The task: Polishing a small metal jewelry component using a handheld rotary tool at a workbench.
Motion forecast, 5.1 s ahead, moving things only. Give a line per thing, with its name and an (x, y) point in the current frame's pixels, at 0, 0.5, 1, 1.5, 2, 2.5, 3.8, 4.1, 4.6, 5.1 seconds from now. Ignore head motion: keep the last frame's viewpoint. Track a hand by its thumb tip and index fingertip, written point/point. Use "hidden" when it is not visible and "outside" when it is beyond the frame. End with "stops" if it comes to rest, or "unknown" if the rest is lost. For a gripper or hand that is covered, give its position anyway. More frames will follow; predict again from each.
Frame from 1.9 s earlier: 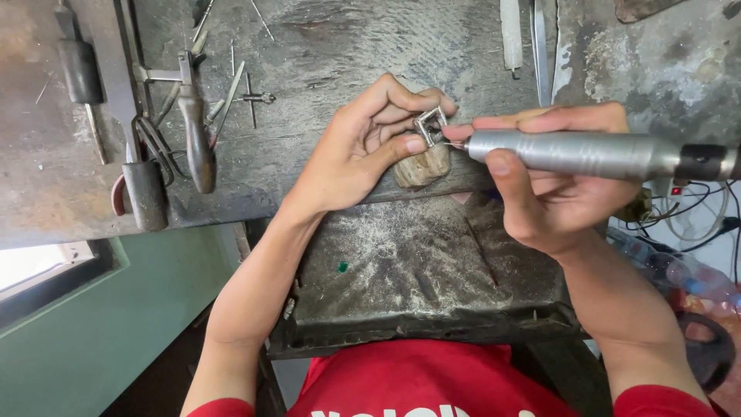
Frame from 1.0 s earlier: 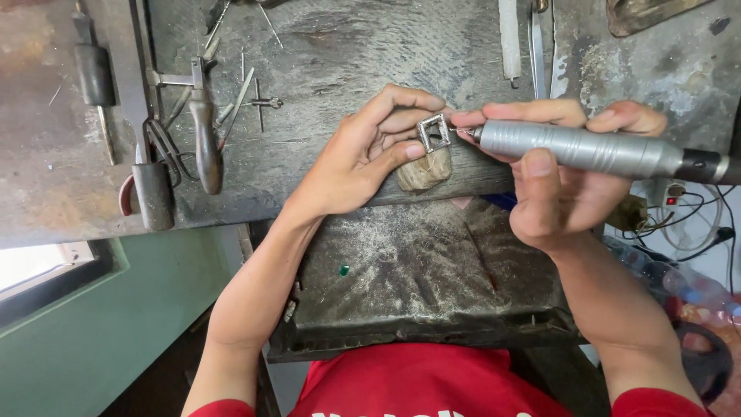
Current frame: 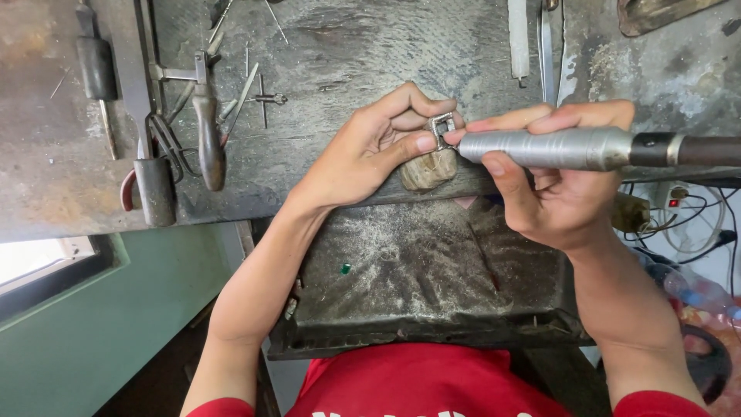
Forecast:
silver rotary tool handpiece: (567, 149) (566, 148) (561, 145) (561, 137) (561, 140) (570, 148) (618, 129) (586, 159) (566, 153) (563, 144)
left hand: (434, 140)/(439, 122) (434, 140)/(435, 125) (440, 140)/(428, 128) (440, 139)/(428, 129) (442, 139)/(427, 129) (436, 140)/(437, 124) (431, 145)/(444, 120) (432, 142)/(435, 125) (432, 141)/(427, 129) (436, 142)/(421, 131)
right hand: (489, 157)/(546, 131) (488, 155)/(544, 130) (475, 155)/(499, 128) (471, 151)/(495, 123) (468, 152)/(496, 127) (481, 154)/(507, 127) (553, 127)/(601, 105) (508, 161)/(545, 134) (490, 157)/(530, 130) (475, 156)/(501, 129)

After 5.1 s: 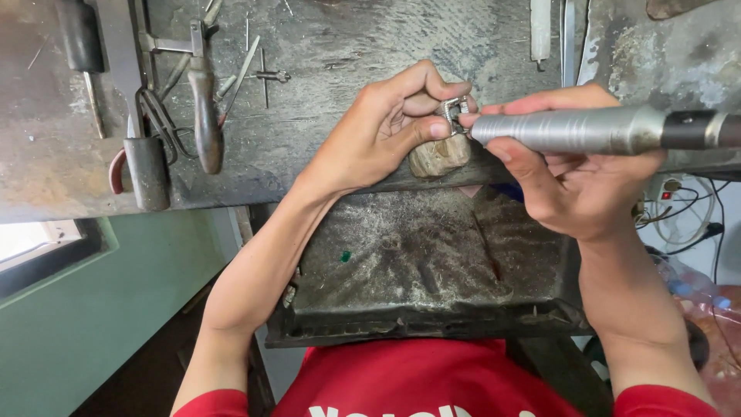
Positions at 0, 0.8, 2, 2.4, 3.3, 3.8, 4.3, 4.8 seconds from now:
silver rotary tool handpiece: (591, 130) (585, 137) (641, 133) (647, 142) (607, 133) (600, 134) (592, 125) (591, 127)
left hand: (452, 126)/(437, 113) (454, 125)/(439, 112) (447, 125)/(456, 103) (448, 125)/(457, 98) (447, 126)/(451, 104) (449, 125)/(455, 103) (455, 123)/(442, 107) (454, 123)/(440, 108)
right hand: (494, 141)/(523, 113) (483, 146)/(508, 119) (574, 138)/(620, 118) (588, 146)/(601, 99) (532, 135)/(570, 102) (519, 135)/(566, 109) (496, 136)/(530, 107) (487, 137)/(520, 112)

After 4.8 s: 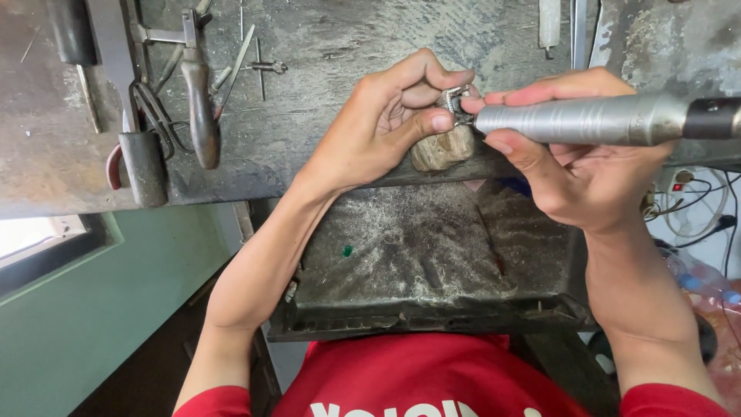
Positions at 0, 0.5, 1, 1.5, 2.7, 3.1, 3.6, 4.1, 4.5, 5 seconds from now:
silver rotary tool handpiece: (602, 120) (632, 140) (662, 114) (686, 95) (663, 103) (626, 132) (641, 140) (616, 140) stops
left hand: (456, 116)/(442, 100) (451, 116)/(458, 96) (451, 120)/(461, 91) (459, 134)/(457, 77) (451, 121)/(464, 78) (452, 122)/(463, 97) (450, 114)/(461, 98) (458, 117)/(453, 105) stops
right hand: (491, 131)/(526, 104) (535, 134)/(555, 112) (577, 115)/(654, 89) (614, 98)/(690, 51) (587, 111)/(660, 79) (532, 138)/(602, 106) (553, 140)/(616, 118) (527, 141)/(595, 113) (527, 137)/(597, 112) (526, 132)/(594, 106)

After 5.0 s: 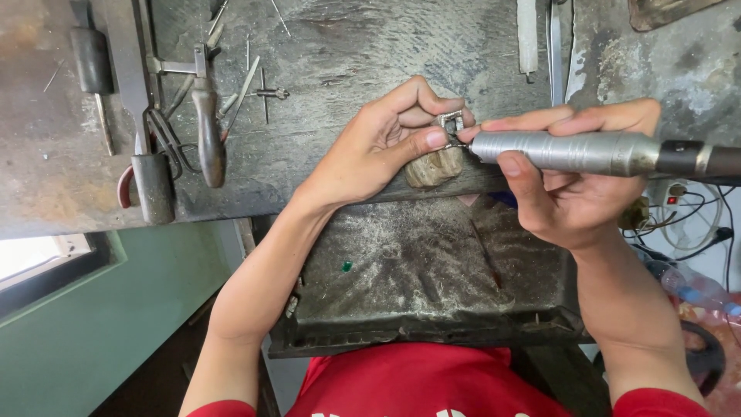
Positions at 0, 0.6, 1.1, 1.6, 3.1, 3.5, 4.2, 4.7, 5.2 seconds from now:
silver rotary tool handpiece: (588, 153) (588, 152) (588, 152) (587, 155) (582, 152) (583, 151) (581, 152) (582, 151) (615, 163)
right hand: (506, 150)/(566, 127) (506, 153)/(562, 131) (507, 152)/(568, 129) (510, 151)/(568, 132) (490, 155)/(523, 129) (489, 155)/(522, 127) (486, 156)/(520, 129) (482, 155)/(514, 131) (525, 156)/(561, 133)

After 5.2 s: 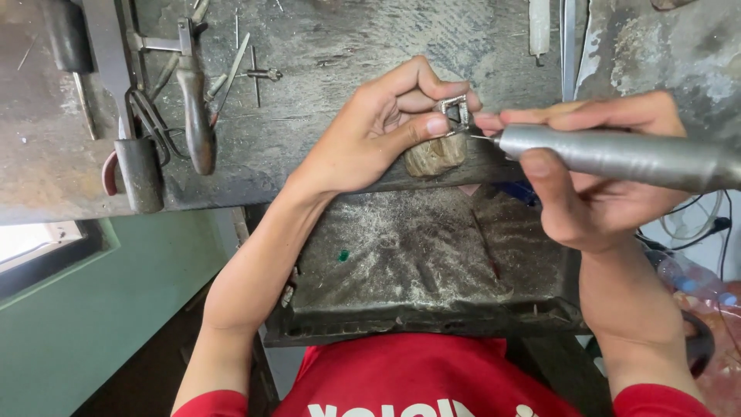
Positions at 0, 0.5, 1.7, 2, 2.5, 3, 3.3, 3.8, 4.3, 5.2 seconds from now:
silver ring with square setting: (455, 115) (454, 116) (454, 117) (453, 119) (456, 118) (451, 117) (441, 109) (440, 116) (439, 116) (416, 88)
silver rotary tool handpiece: (631, 156) (641, 124) (589, 125) (587, 132) (589, 134) (634, 156) (652, 135) (642, 128) (644, 126) (651, 119)
left hand: (448, 121)/(438, 113) (446, 124)/(450, 106) (453, 128)/(428, 118) (453, 129)/(429, 118) (453, 129)/(431, 118) (447, 128)/(442, 111) (440, 127)/(431, 77) (441, 138)/(424, 75) (443, 139)/(424, 78) (372, 70)/(381, 38)
right hand: (533, 147)/(573, 123) (582, 132)/(592, 84) (491, 135)/(530, 108) (480, 143)/(511, 117) (479, 144)/(508, 118) (525, 143)/(568, 116) (557, 127)/(614, 92) (559, 122)/(625, 88) (562, 118)/(628, 84) (569, 111)/(640, 70)

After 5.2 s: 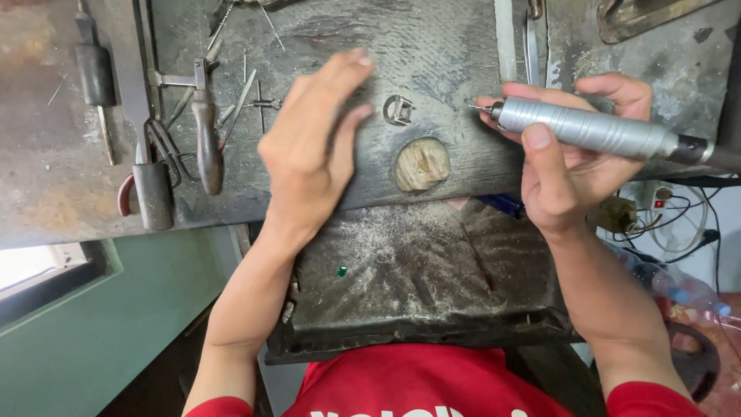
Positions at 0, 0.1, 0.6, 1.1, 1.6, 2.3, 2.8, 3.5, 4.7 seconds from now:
silver ring with square setting: (399, 111) (399, 111) (399, 111) (399, 111) (399, 111) (399, 111) (428, 123) (434, 137) (432, 133)
silver rotary tool handpiece: (599, 132) (598, 130) (592, 132) (585, 129) (581, 129) (618, 89) (626, 115) (574, 146) (554, 154)
left hand: (362, 96)/(368, 69) (339, 85)/(320, 62) (230, 51)/(211, 32) (131, 48)/(132, 57) (204, 75)/(177, 5) (333, 101)/(316, 60) (425, 131)/(434, 87) (424, 137)/(443, 118) (427, 145)/(416, 129)
right hand: (532, 127)/(586, 92) (531, 127)/(584, 93) (525, 129)/(575, 93) (521, 131)/(566, 95) (517, 127)/(560, 95) (557, 72)/(603, 64) (570, 106)/(611, 89) (502, 145)/(562, 122) (485, 156)/(546, 131)

